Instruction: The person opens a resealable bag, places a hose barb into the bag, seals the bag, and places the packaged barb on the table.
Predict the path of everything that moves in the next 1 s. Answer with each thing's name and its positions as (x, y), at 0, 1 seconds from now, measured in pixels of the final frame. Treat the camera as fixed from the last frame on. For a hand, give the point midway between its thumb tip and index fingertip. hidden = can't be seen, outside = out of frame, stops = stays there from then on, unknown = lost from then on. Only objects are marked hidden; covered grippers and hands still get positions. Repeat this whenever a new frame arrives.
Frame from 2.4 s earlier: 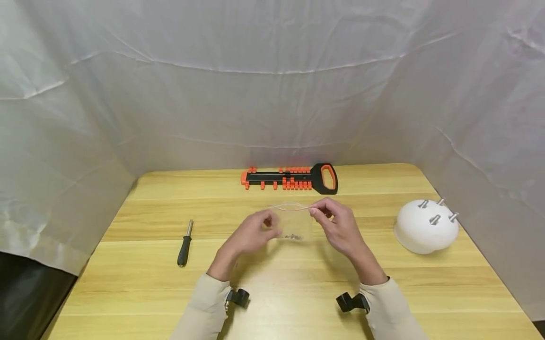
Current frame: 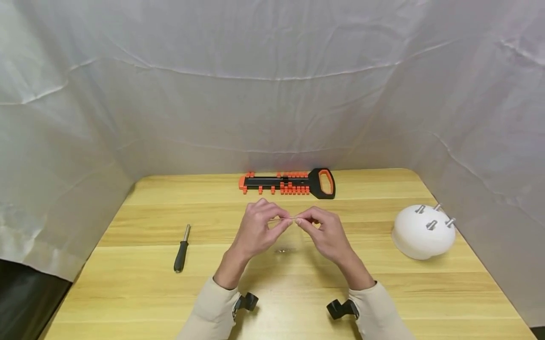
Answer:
left hand: (293, 221) (269, 220)

